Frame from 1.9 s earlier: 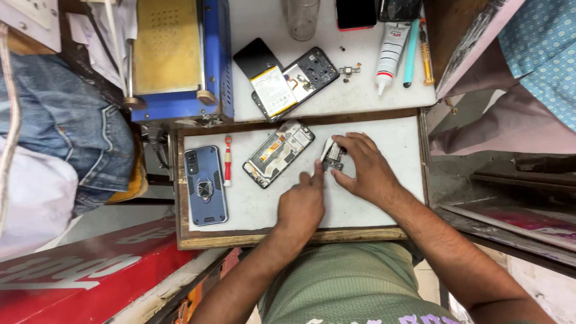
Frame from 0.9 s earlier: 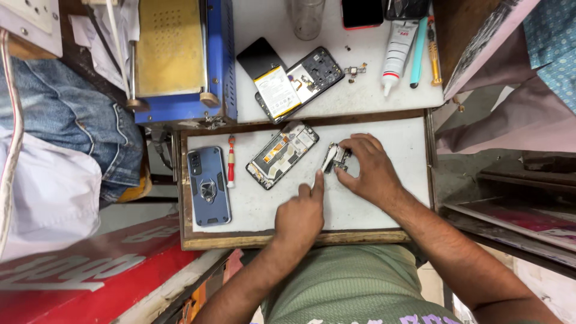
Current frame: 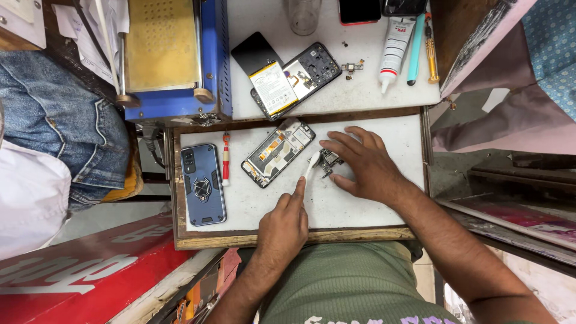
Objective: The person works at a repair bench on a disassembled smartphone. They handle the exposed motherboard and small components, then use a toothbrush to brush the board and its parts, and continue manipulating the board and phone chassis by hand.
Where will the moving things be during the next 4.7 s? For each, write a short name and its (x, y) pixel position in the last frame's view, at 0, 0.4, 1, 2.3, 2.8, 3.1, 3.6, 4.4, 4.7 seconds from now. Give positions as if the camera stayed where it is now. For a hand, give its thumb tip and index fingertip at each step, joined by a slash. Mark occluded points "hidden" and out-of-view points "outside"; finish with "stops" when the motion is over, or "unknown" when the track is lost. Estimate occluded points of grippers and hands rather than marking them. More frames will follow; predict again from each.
white toothbrush: (309, 168) (320, 167) (321, 163) (326, 164) (323, 161) (319, 160) (313, 171) (319, 174) (322, 163)
left hand: (302, 210)/(300, 178) (310, 206)/(315, 176) (309, 202)/(315, 174) (315, 204)/(320, 174) (308, 206)/(314, 177) (304, 202)/(310, 174) (304, 206)/(308, 177) (310, 218)/(313, 188) (314, 209)/(317, 179)
right hand: (335, 179)/(325, 142) (337, 176)/(339, 146) (370, 93)/(378, 69) unknown

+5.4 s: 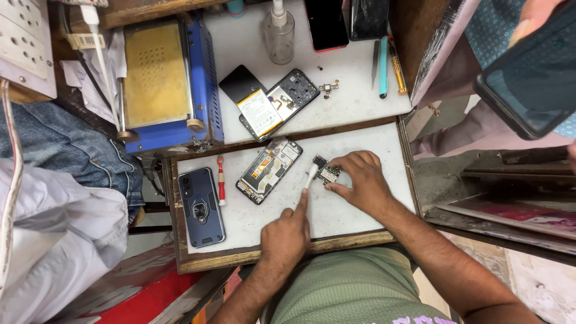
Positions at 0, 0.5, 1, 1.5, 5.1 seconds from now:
white toothbrush: (309, 180) (308, 176) (311, 169) (327, 178) (322, 178)
left hand: (308, 222)/(307, 192) (310, 222)/(308, 192) (310, 211)/(311, 183) (313, 214)/(318, 186) (313, 216)/(315, 187)
right hand: (328, 189)/(333, 165) (328, 189)/(333, 165) (329, 191)/(332, 161) (331, 190)/(335, 158) (481, 81)/(552, 23)

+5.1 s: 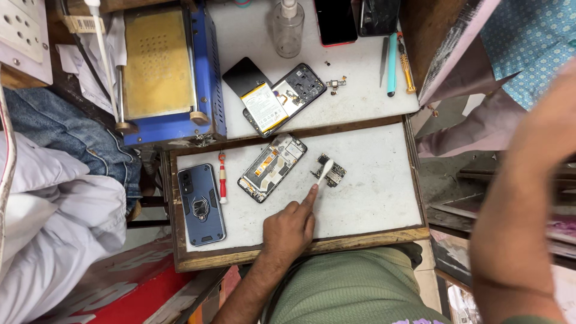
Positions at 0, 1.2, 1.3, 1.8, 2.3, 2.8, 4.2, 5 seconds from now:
white toothbrush: (322, 176) (317, 172) (314, 185) (317, 168) (315, 172) (333, 180) (328, 173) (325, 183)
phone motherboard: (331, 171) (328, 169) (328, 168) (330, 168) (329, 170) (326, 169) (325, 160) (326, 164)
left hand: (312, 214)/(315, 184) (306, 215)/(310, 187) (306, 221)/(309, 191) (309, 208)/(314, 188) (310, 213)/(309, 183) (318, 215)/(322, 187) (316, 202)/(302, 190) (315, 221)/(319, 192)
right hand: (491, 82)/(568, 25) (326, 186)/(332, 151) (327, 185)/(332, 150) (272, 287)/(249, 272) (327, 187)/(330, 151) (334, 188)/(337, 148) (276, 263)/(243, 267) (354, 171)/(340, 143)

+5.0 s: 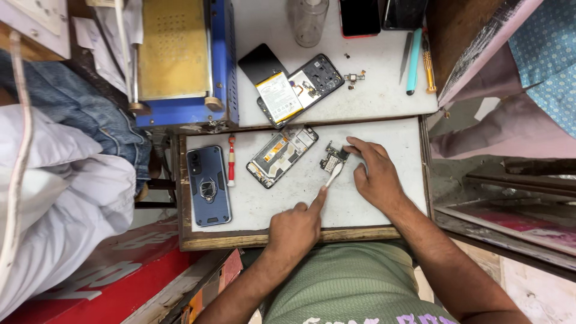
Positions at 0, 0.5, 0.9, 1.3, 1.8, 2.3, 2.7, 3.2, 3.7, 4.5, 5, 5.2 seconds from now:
white toothbrush: (331, 178) (331, 170) (330, 169) (329, 171) (324, 187) (343, 175) (407, 107) (432, 67) (422, 78) stops
phone motherboard: (334, 159) (330, 158) (331, 159) (331, 159) (332, 160) (334, 160) (334, 160) (334, 160) (334, 160) (348, 167) (343, 172) (345, 168)
open phone chassis with orange flex cable: (282, 156) (282, 156) (282, 156) (282, 156) (282, 156) (282, 156) (283, 153) (286, 155) (296, 175) (298, 172) (296, 172) (299, 180)
left hand: (318, 215)/(324, 187) (315, 208)/(322, 181) (317, 204)/(323, 177) (314, 209)/(320, 182) (310, 224)/(315, 197) (311, 200)/(326, 175) (283, 189)/(276, 161) (273, 191)/(264, 164) (310, 213)/(287, 180) (323, 196)/(317, 166) (339, 194)/(327, 155) (324, 212)/(308, 173)
right hand: (362, 167)/(350, 138) (363, 167)/(347, 142) (363, 165)/(348, 140) (365, 166)/(350, 140) (363, 167)/(349, 142) (361, 164)/(363, 141) (438, 126)/(429, 125) (421, 108)/(430, 81) (338, 181)/(342, 149) (354, 184)/(350, 157) (357, 175)/(342, 164) (357, 176)/(344, 157)

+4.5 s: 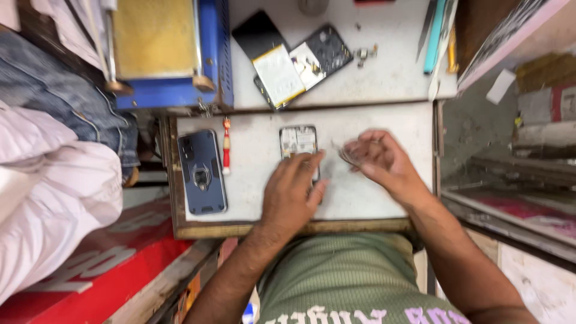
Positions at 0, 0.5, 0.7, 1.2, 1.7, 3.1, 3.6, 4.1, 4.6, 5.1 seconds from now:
open phone chassis with orange flex cable: (298, 157) (295, 156) (298, 165) (284, 141) (275, 149) stops
left hand: (323, 182)/(318, 151) (340, 180)/(329, 139) (324, 197)/(308, 157) (276, 175)/(258, 139) (284, 178)/(250, 151) (260, 173)/(259, 162) (332, 177)/(331, 172) (328, 166)/(323, 163) (335, 164)/(331, 155) (333, 173)/(331, 165)
right hand: (357, 171)/(353, 141) (359, 160)/(344, 147) (360, 161)/(347, 140) (355, 162)/(345, 139) (343, 159)/(336, 132) (344, 166)/(349, 139) (354, 157)/(352, 146) (349, 162)/(344, 150) (350, 163)/(351, 149) (359, 157)/(361, 149)

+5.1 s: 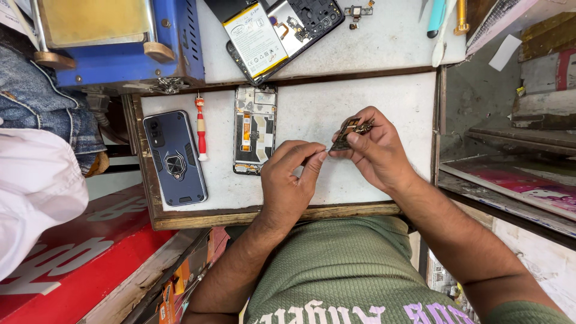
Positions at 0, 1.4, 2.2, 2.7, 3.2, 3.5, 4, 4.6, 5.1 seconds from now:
left hand: (324, 154)/(322, 146) (323, 141)/(327, 136) (297, 147)/(300, 139) (323, 144)/(322, 132) (326, 142)/(326, 130) (328, 142)/(328, 133) (323, 142)/(324, 135) (325, 144)/(327, 138) (326, 144)/(328, 138)
right hand: (352, 135)/(354, 126) (342, 142)/(336, 138) (337, 140)/(348, 124) (340, 138)/(345, 117) (342, 137)/(344, 121) (343, 139)/(346, 123) (338, 142)/(343, 127) stops

